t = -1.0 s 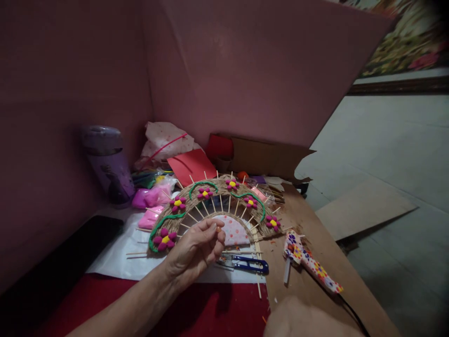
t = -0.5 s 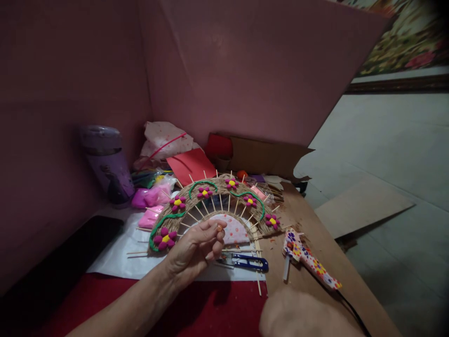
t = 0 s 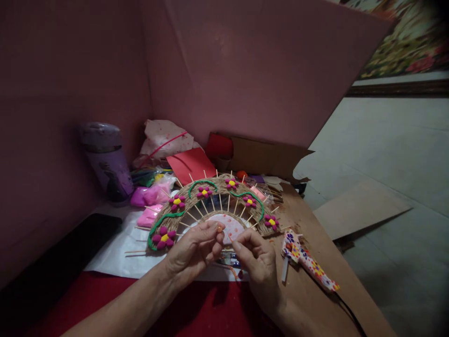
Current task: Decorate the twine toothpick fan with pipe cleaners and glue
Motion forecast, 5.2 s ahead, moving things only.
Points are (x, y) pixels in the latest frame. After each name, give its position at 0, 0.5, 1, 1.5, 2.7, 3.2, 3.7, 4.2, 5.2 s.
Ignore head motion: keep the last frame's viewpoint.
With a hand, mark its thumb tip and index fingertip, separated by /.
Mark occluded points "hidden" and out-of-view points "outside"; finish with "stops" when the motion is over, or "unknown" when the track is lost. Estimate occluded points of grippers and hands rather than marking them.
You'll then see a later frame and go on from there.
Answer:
orange yarn string with beads: (236, 266) (234, 264) (233, 263) (233, 265) (233, 264) (233, 264) (235, 250) (234, 248) (225, 251)
left hand: (221, 227)/(222, 228) (222, 231)/(224, 227) (225, 232)/(225, 235) (227, 232)/(227, 235) (228, 233)/(226, 236) (230, 235)/(226, 241) (230, 236)/(225, 239) stops
right hand: (234, 241)/(237, 254) (234, 241)/(238, 256) (233, 242)/(238, 256) (233, 242)/(238, 257) (233, 242)/(237, 256) (229, 243)/(231, 253) (224, 247)/(225, 241) (226, 246)/(227, 240) (228, 245)/(228, 245)

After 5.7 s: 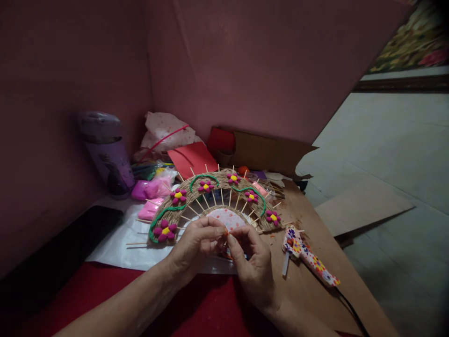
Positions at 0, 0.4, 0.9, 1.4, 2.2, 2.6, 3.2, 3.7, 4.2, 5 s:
orange yarn string with beads: (225, 245) (232, 240) (229, 249) (229, 250) (230, 250) (230, 250) (227, 237) (222, 237) (223, 229) (230, 242)
left hand: (227, 231)/(224, 230) (228, 234)/(224, 228) (227, 227)/(226, 232) (228, 231)/(230, 236) (226, 234)/(231, 237) (221, 226)/(225, 226) (217, 219)/(219, 226) (213, 212)/(215, 221) (219, 218)/(219, 224) (236, 231)/(243, 234)
right hand: (230, 239)/(229, 241) (227, 243)/(227, 236) (230, 239)/(227, 232) (231, 238)/(230, 232) (231, 238)/(230, 232) (232, 236)/(230, 232) (229, 230)/(228, 236) (222, 235)/(224, 243) (220, 240)/(219, 247) (234, 226)/(227, 227)

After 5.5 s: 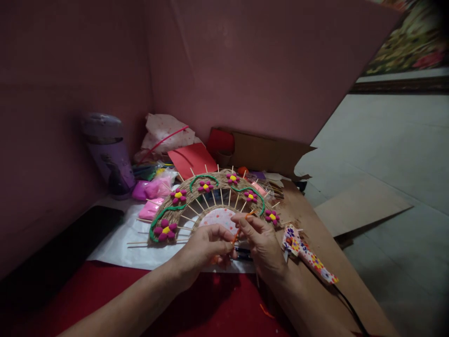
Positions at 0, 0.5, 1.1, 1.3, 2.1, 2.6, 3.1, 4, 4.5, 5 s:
twine toothpick fan with flowers: (216, 201) (216, 201) (216, 201) (216, 201) (216, 201) (216, 200) (217, 200) (213, 182) (218, 174) (219, 178)
orange yarn string with beads: (234, 241) (233, 243) (241, 244) (244, 242) (238, 252) (240, 255) (239, 259) (242, 257) (235, 253) (239, 247)
left hand: (237, 245)/(233, 241) (235, 237)/(238, 238) (240, 259)/(237, 247) (231, 252)/(233, 254) (216, 225)/(225, 219) (207, 236)/(222, 220) (210, 236)/(227, 216) (198, 203)/(214, 183) (211, 189)/(221, 174) (215, 185)/(219, 181)
right hand: (239, 219)/(234, 220) (243, 217)/(236, 218) (260, 212)/(253, 209) (255, 214)/(247, 213) (234, 229)/(237, 236) (234, 224)/(238, 232) (234, 227)/(237, 233) (238, 233)/(238, 240) (230, 235)/(231, 243) (236, 218)/(236, 225)

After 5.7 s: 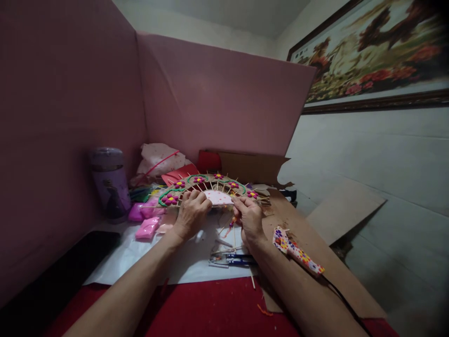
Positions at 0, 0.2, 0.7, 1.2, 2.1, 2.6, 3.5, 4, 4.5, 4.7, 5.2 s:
orange yarn string with beads: (232, 222) (229, 230) (225, 236) (225, 237) hidden hidden (214, 217) (216, 219) (216, 221) (215, 218) (216, 216)
left hand: (211, 206)/(210, 208) (210, 207)/(211, 208) (209, 206)/(209, 207) (211, 207)/(211, 207) (215, 206)/(215, 208) (220, 208)/(218, 209) (210, 201)/(213, 203) (211, 213)/(215, 215) (210, 221)/(215, 220) stops
right hand: (234, 196)/(234, 202) (229, 204)/(230, 211) (221, 211)/(223, 218) (223, 212)/(224, 217) unknown

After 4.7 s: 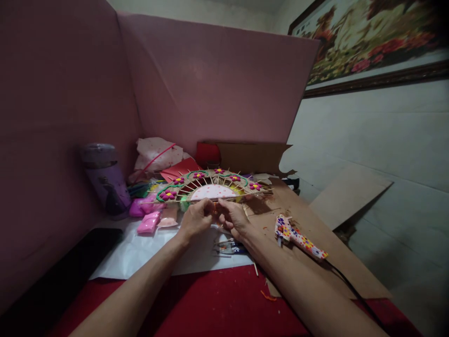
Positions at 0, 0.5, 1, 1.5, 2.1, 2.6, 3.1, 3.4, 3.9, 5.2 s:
left hand: (210, 215)/(214, 214) (209, 213)/(213, 212) (211, 213)/(216, 214) (211, 212)/(214, 213) (211, 203)/(211, 206) (211, 203)/(211, 206) (206, 197)/(207, 201) (212, 203)/(215, 206) (208, 196)/(210, 201) (193, 201)/(193, 202)

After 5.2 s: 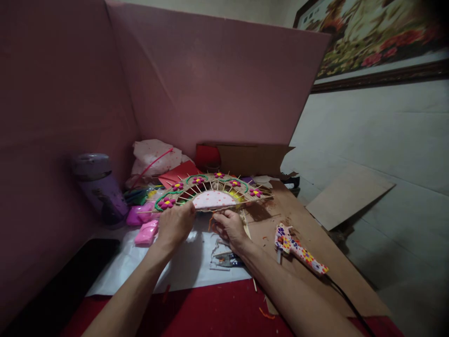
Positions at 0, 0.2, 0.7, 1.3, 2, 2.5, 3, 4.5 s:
left hand: (192, 211)/(191, 211) (192, 211)/(191, 210) (210, 216)/(210, 215) (212, 212)/(209, 213) (212, 213)/(214, 214) (210, 209)/(212, 207) (214, 211)/(212, 211) (211, 212)/(214, 211)

